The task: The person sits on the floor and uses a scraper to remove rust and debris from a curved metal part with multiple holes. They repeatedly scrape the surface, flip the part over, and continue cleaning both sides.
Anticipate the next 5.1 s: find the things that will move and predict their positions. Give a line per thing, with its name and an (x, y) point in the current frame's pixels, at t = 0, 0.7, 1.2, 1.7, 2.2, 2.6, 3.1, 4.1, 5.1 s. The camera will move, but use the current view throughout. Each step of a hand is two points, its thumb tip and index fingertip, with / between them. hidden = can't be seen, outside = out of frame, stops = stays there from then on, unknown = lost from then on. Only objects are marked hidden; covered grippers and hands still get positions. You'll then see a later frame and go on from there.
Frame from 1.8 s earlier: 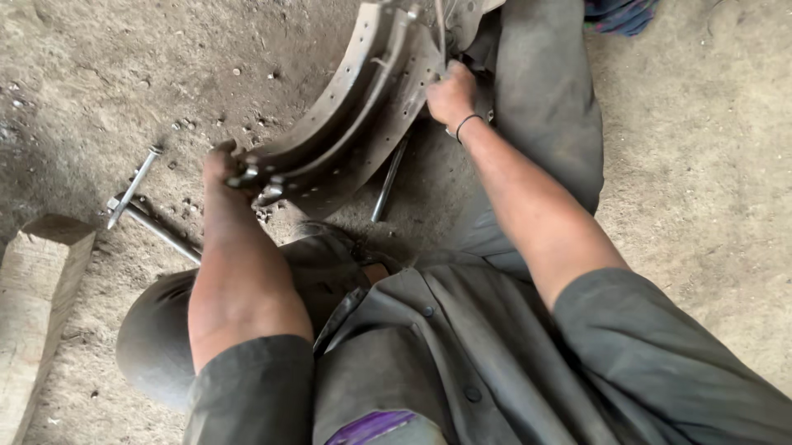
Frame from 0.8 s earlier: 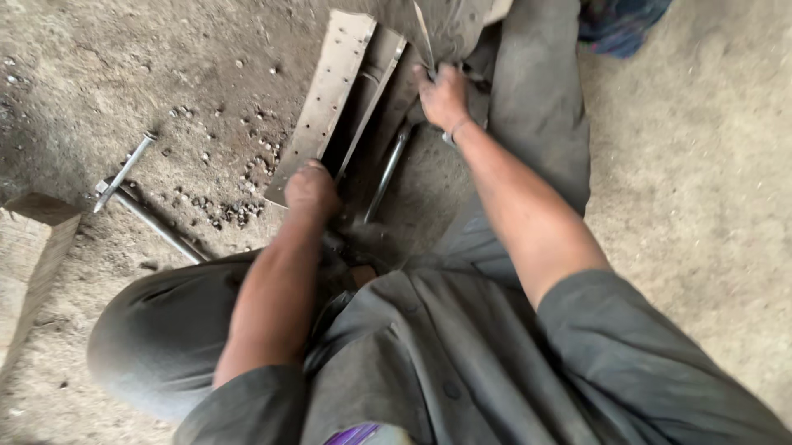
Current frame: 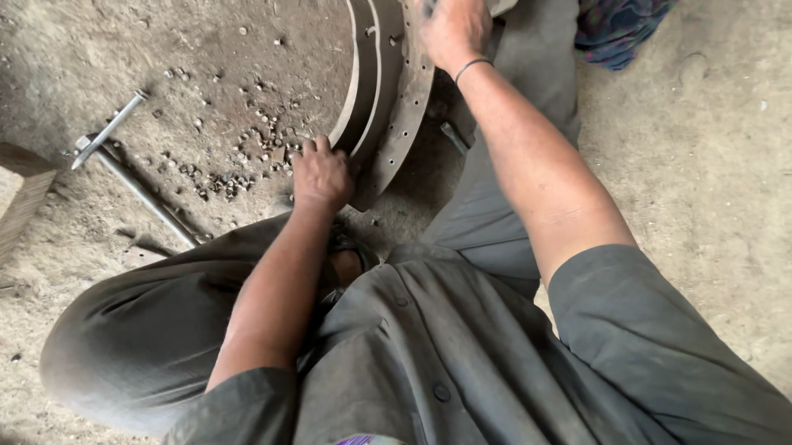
flat metal scraper: (428, 7) (435, 17) (452, 28) (453, 73) (463, 64) (445, 99) (403, 156) (431, 114) (446, 84)
left hand: (349, 166)/(339, 165) (315, 151)/(311, 160) (324, 155)/(307, 169) (324, 156)/(308, 169) (324, 157)/(306, 169) (324, 153)/(309, 166) (323, 156)/(305, 167) (326, 155)/(308, 166) (330, 154)/(306, 165)
right hand: (426, 9)/(441, 13) (429, 21)/(444, 20) (477, 62)/(468, 38) (476, 101)/(464, 69) (463, 99)/(463, 80) (451, 140)/(443, 120) (429, 152)/(415, 132) (428, 146)/(423, 129) (453, 135)/(443, 102)

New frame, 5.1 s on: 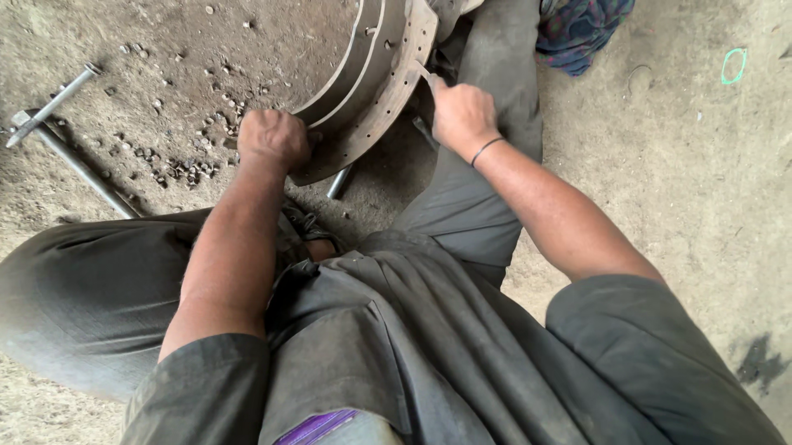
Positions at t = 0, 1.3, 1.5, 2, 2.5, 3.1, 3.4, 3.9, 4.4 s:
flat metal scraper: (429, 78) (422, 72) (397, 129) (418, 98) (355, 167) (397, 118) (396, 128) (380, 154) (365, 166)
right hand: (434, 128)/(425, 95) (426, 119)/(422, 96) (419, 135)/(413, 121) (418, 138)/(408, 113) (386, 170)/(387, 163) (396, 158)/(393, 147) (398, 171)/(390, 152) (399, 168)/(390, 151) (394, 175)/(379, 157)

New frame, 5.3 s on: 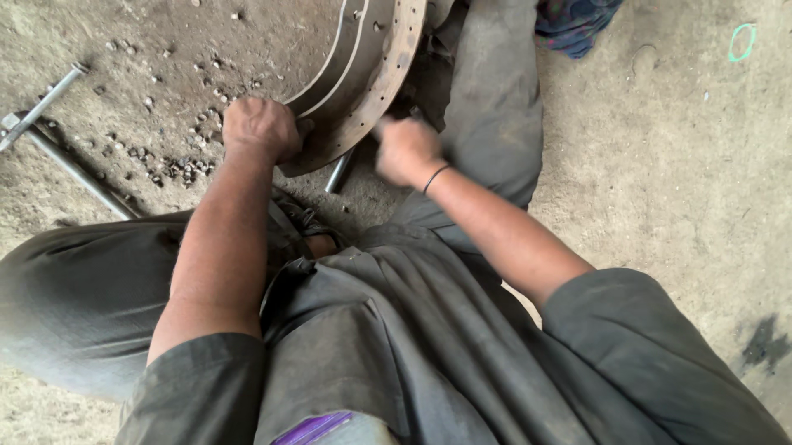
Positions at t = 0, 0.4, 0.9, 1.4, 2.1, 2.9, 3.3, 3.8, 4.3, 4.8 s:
flat metal scraper: (380, 127) (363, 133) (314, 169) (315, 166) (304, 175) (337, 153) (313, 184) (370, 144) (321, 168) (354, 149)
right hand: (381, 154)/(376, 142) (375, 162)/(365, 148) (349, 177)/(335, 155) (334, 175)/(328, 161) (332, 181)/(324, 165) (348, 174)/(337, 158) (332, 198)/(324, 180) (376, 165)/(365, 148) (356, 180)/(338, 161) (365, 181)/(346, 164)

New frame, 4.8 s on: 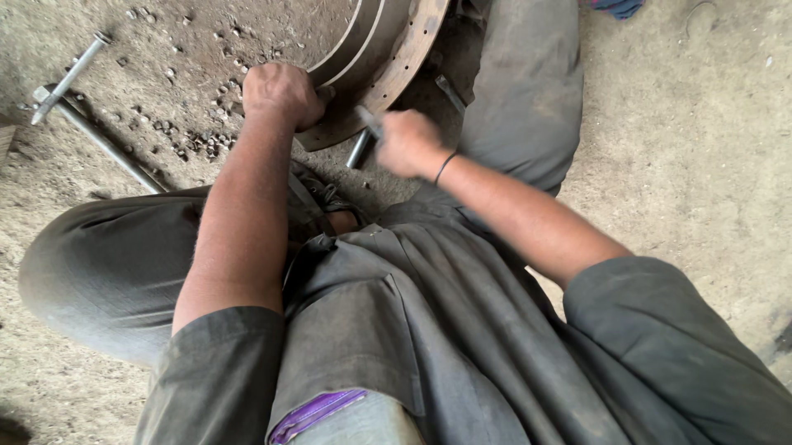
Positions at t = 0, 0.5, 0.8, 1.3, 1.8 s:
curved metal brake shoe with holes: (382, 52) (386, 47) (387, 47) (396, 37) (391, 43)
flat metal scraper: (371, 122) (373, 128) (412, 76) (399, 104) (424, 69)
right hand: (381, 156)/(362, 138) (397, 142)/(389, 130) (413, 125)/(407, 99) (423, 123)/(412, 101) (437, 93)/(433, 71)

